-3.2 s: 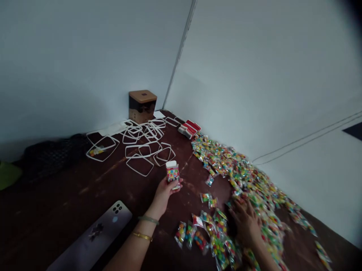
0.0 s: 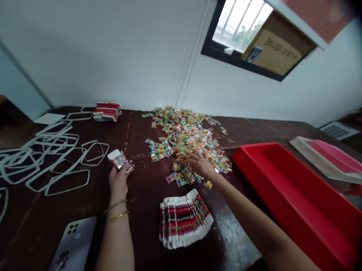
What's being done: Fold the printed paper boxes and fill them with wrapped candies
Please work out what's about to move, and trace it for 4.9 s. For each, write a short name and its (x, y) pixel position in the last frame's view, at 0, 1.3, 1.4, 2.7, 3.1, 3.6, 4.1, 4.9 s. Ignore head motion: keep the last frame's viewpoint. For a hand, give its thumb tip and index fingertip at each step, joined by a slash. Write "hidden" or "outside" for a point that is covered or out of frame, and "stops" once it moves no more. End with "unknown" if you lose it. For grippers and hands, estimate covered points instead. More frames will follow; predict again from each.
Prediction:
pile of wrapped candies: (187, 142) (205, 147) stops
printed paper candy box: (120, 161) (231, 269) (231, 268) (242, 264) outside hidden hidden hidden
printed paper candy box: (203, 212) (203, 212) (203, 212) (203, 212) (203, 212) (203, 212) (204, 208) (227, 267)
wrapped candy packet: (208, 184) (249, 249) (247, 250) hidden hidden hidden hidden hidden
left hand: (129, 164)/(125, 160) (233, 248)/(231, 262) (232, 248)/(230, 259) (245, 262)/(240, 248) (252, 268)/(245, 254) outside/(237, 264) (227, 257)/(223, 252) outside
right hand: (192, 164)/(186, 162) (249, 244)/(247, 241) (249, 248)/(247, 245) (252, 252)/(240, 246) (264, 269)/(251, 258) (222, 221)/(220, 209) (207, 213)/(212, 203) outside

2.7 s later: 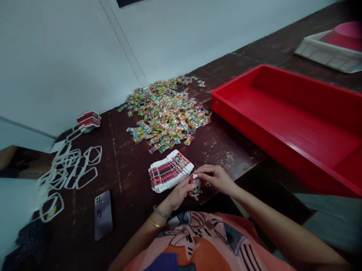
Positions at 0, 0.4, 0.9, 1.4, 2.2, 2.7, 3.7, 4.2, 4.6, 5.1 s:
printed paper candy box: (195, 186) (203, 191) hidden hidden hidden hidden hidden hidden hidden hidden
printed paper candy box: (183, 163) (183, 163) (183, 163) (184, 162) (184, 191) (192, 202) (190, 216) (172, 218) (175, 201) (190, 191)
left hand: (197, 184)/(202, 177) (204, 186)/(208, 180) (198, 192)/(201, 188) (184, 185)/(188, 184) (193, 198)/(193, 197) (192, 199)/(185, 186) (189, 215)/(191, 191) (172, 222)/(174, 215) (180, 201)/(181, 195) (195, 189)/(195, 186)
right hand: (198, 176)/(194, 176) (211, 184)/(204, 180) (190, 166)/(190, 158) (183, 164)/(187, 156) (187, 192)/(189, 190) (197, 190)/(198, 189) (198, 207)/(188, 204) unknown

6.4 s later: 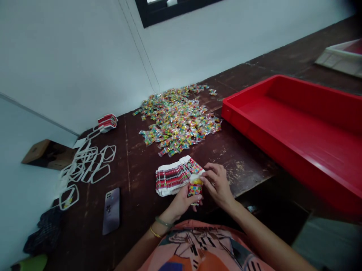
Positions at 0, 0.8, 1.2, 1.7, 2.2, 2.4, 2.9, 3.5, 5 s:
printed paper candy box: (195, 190) (199, 192) (228, 208) hidden hidden hidden hidden hidden hidden
printed paper candy box: (195, 166) (195, 166) (195, 166) (191, 170) (188, 202) (189, 200) (195, 200) (202, 220) (189, 194)
left hand: (202, 194)/(200, 185) (198, 186)/(205, 183) (201, 193)/(206, 186) (187, 187)/(191, 182) (196, 201)/(199, 198) (197, 203)/(200, 195) unknown
right hand: (202, 180)/(197, 179) (202, 183)/(196, 181) (224, 195)/(217, 193) (198, 178)/(192, 177) (191, 190)/(186, 185) (193, 192)/(187, 186) (197, 202)/(194, 200) (205, 209)/(204, 206) (213, 181)/(212, 170)

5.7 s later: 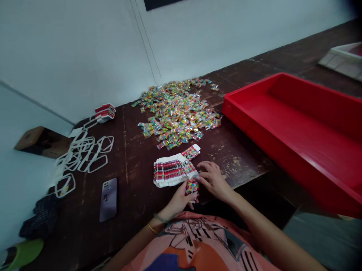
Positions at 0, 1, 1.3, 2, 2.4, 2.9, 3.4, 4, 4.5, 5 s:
printed paper candy box: (191, 152) (191, 152) (191, 152) (191, 146) (194, 164) (198, 188) (184, 178) (195, 202) (195, 204) (193, 211)
left hand: (198, 194)/(195, 180) (198, 186)/(204, 181) (199, 186)/(204, 184) (192, 185)/(196, 181) (178, 163)/(189, 162) (200, 188)/(203, 182) (190, 178)/(190, 168) (206, 204)/(203, 196) (196, 198)/(193, 190) (193, 201)/(198, 189)
right hand: (197, 177)/(196, 177) (201, 185)/(196, 182) (203, 186)/(196, 181) (195, 152)/(191, 151) (202, 167)/(199, 168) (202, 175)/(196, 165) (197, 182)/(196, 175) (195, 196)/(202, 203) (201, 193)/(198, 187) (194, 196)/(195, 205)

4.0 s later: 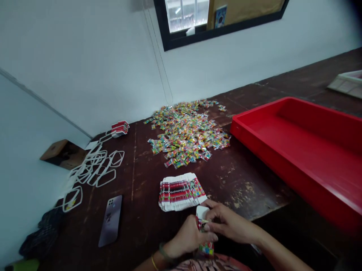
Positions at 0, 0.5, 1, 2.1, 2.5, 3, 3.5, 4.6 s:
printed paper candy box: (205, 235) (205, 237) (203, 247) (180, 225) (208, 218) (206, 217) (206, 212) hidden
wrapped candy packet: hidden hidden hidden (222, 195) (209, 206) hidden hidden hidden
left hand: (218, 240)/(215, 228) (207, 230)/(202, 219) (203, 233)/(208, 218) (185, 230)/(189, 221) (214, 226)/(212, 203) (204, 206)/(213, 209) (207, 209)/(214, 207) (200, 221)/(205, 224)
right hand: (205, 228)/(213, 238) (212, 224)/(208, 216) (204, 228)/(205, 239) (224, 200)/(217, 193) (211, 200)/(212, 202) (217, 210)/(212, 207) (212, 211)/(203, 207) (207, 206)/(199, 194)

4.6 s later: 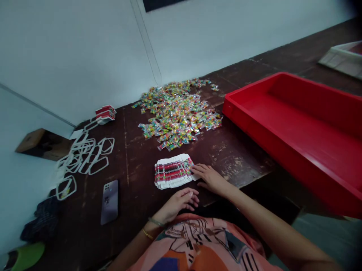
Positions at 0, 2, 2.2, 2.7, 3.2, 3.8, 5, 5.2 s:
printed paper candy box: (191, 168) (194, 205) (192, 210) (192, 211) (194, 200) (196, 189) (195, 191) (199, 197)
wrapped candy packet: hidden hidden hidden hidden (215, 135) (201, 176) hidden hidden
wrapped candy packet: hidden hidden hidden hidden (209, 138) (210, 163) stops
left hand: (193, 194)/(197, 196) (193, 193)/(198, 190) (193, 203)/(199, 192) (193, 206)/(198, 194) unknown

